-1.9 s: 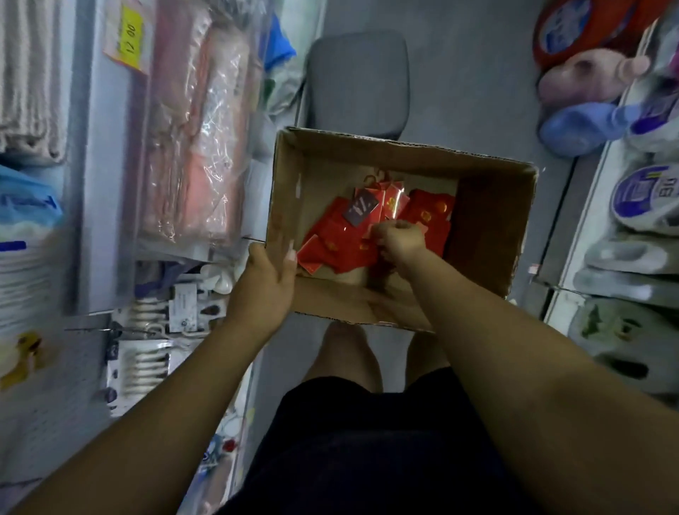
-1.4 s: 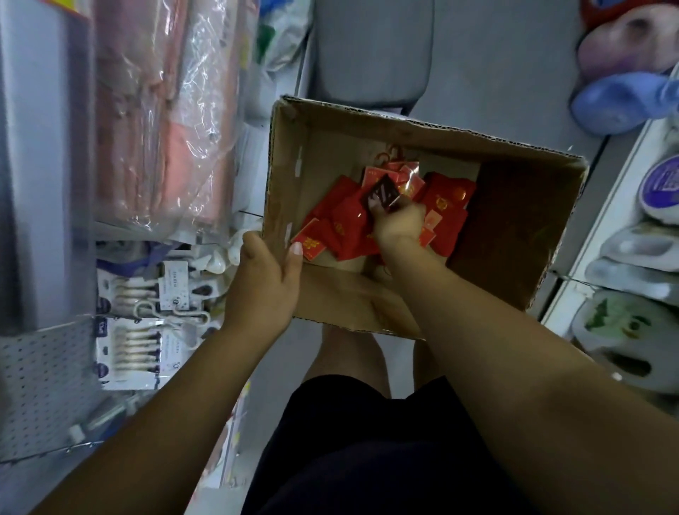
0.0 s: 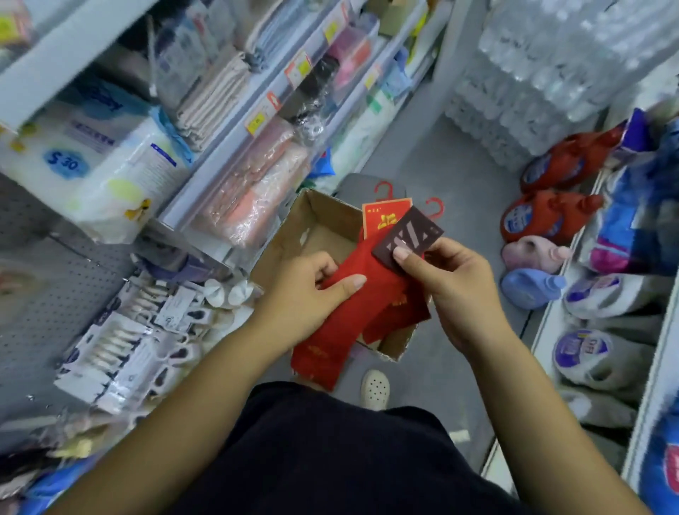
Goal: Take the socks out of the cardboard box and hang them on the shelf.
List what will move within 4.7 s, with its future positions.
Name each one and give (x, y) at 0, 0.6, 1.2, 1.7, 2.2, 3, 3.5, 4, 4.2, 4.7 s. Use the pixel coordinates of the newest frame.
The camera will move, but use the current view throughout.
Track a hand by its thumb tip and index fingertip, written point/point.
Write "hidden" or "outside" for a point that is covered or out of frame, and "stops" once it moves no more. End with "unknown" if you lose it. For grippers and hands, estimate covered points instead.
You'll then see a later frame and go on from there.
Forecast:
red socks with dark brown label: (355, 297) (213, 450) outside hidden hidden hidden hidden hidden hidden hidden
red socks with red label and gold character: (395, 281) (335, 378) outside outside hidden hidden hidden hidden hidden hidden
left hand: (362, 276)/(338, 289) (212, 449)/(206, 419) outside unknown
right hand: (400, 251)/(399, 244) (334, 356)/(331, 342) outside unknown

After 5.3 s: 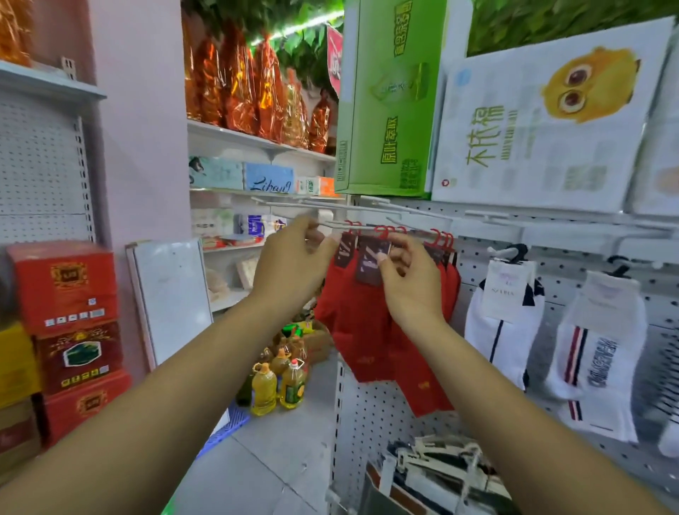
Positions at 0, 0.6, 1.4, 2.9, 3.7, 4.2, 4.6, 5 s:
red socks with dark brown label: (366, 313) (356, 311) (338, 311) hidden hidden hidden hidden hidden
left hand: (334, 230)/(322, 220) (324, 223)/(328, 230) (334, 485)/(351, 445) unknown
right hand: (383, 255)/(387, 237) (372, 256)/(378, 233) outside unknown

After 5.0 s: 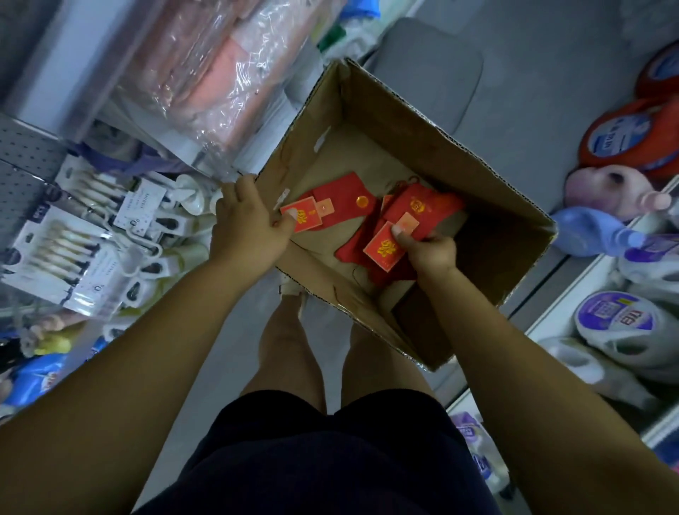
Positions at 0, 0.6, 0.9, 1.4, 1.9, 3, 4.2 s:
plain red socks with red label: (390, 236) (244, 320) outside hidden hidden hidden hidden
red socks with red label, gold emblem and orange sticker: (412, 223) (286, 246) outside hidden hidden hidden hidden
left hand: (294, 211)/(251, 175) (275, 321)/(266, 287) outside unknown
right hand: (391, 230)/(403, 233) (281, 269)/(308, 244) outside unknown

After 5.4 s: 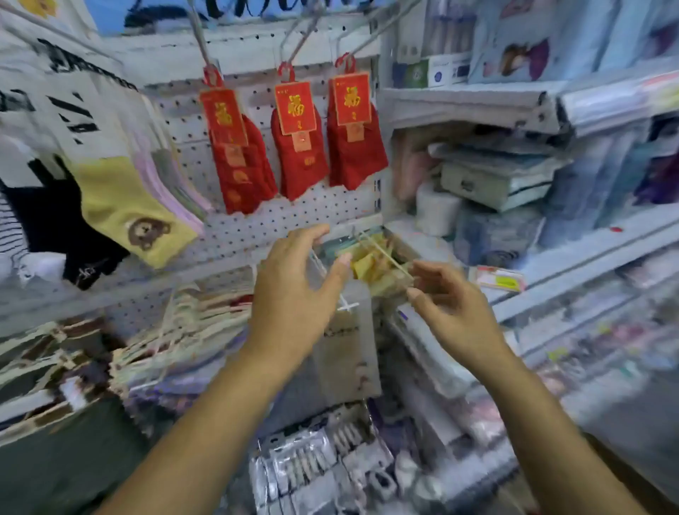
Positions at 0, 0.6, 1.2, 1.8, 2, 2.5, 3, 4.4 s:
plain red socks with red label: hidden outside outside outside outside outside outside (454, 342)
red socks with red label and orange sticker: hidden outside outside outside outside outside outside (372, 338)
left hand: (347, 253)/(332, 225) (514, 506)/(498, 478) (548, 474)/(529, 478) (529, 465)/(525, 472) (530, 464)/(525, 469) (534, 469)/(520, 469) (604, 488)/outside (364, 300)/(364, 291)
right hand: (408, 291)/(409, 269) outside outside outside outside outside outside (473, 335)/(465, 323)

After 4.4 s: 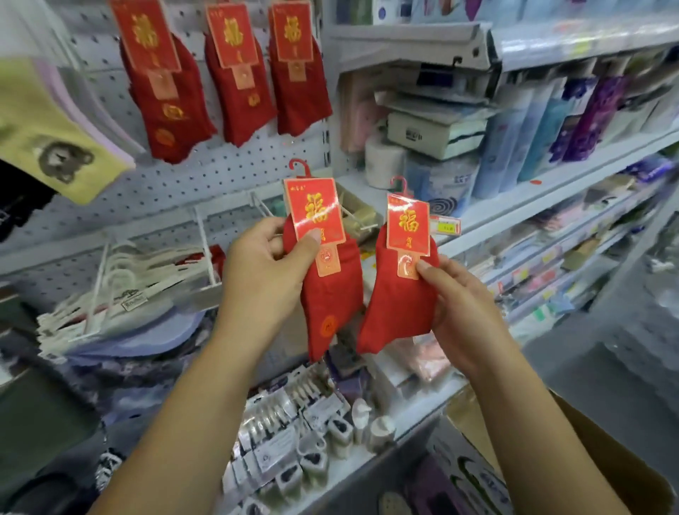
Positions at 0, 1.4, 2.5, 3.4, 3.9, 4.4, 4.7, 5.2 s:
plain red socks with red label: (401, 274) (332, 42) hidden hidden hidden hidden hidden hidden
red socks with red label and orange sticker: (326, 265) (303, 103) (309, 71) (302, 74) stops
left hand: (317, 232)/(316, 224) (305, 47)/(289, 40) (255, 73)/(238, 23) (185, 87)/(161, 27) (141, 100)/(131, 74) outside outside outside
right hand: (417, 265)/(410, 257) (342, 9)/outside (299, 15)/outside (278, 63)/(270, 20) (242, 80)/(236, 53) outside outside outside

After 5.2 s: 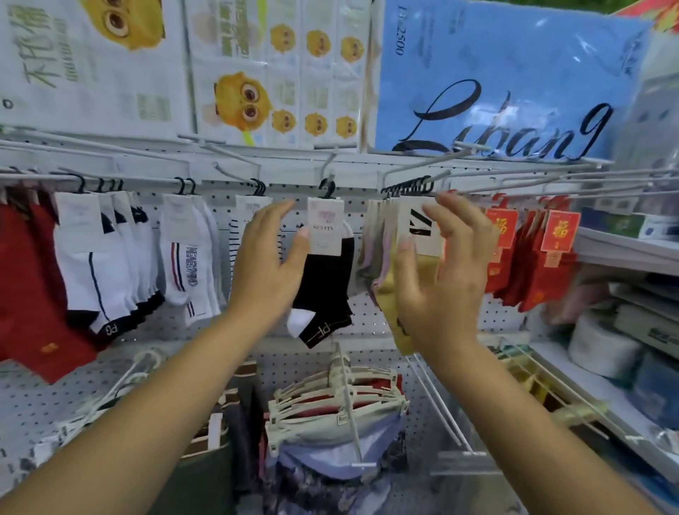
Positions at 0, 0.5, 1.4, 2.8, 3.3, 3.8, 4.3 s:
left hand: (302, 229)/(294, 201) (306, 216)/(312, 215) (110, 257)/(106, 225) outside outside outside outside
right hand: (412, 234)/(428, 210) (330, 231)/(343, 197) (232, 244)/(243, 215) outside (6, 240)/(6, 205) outside/(2, 182) (8, 195)/(6, 176)

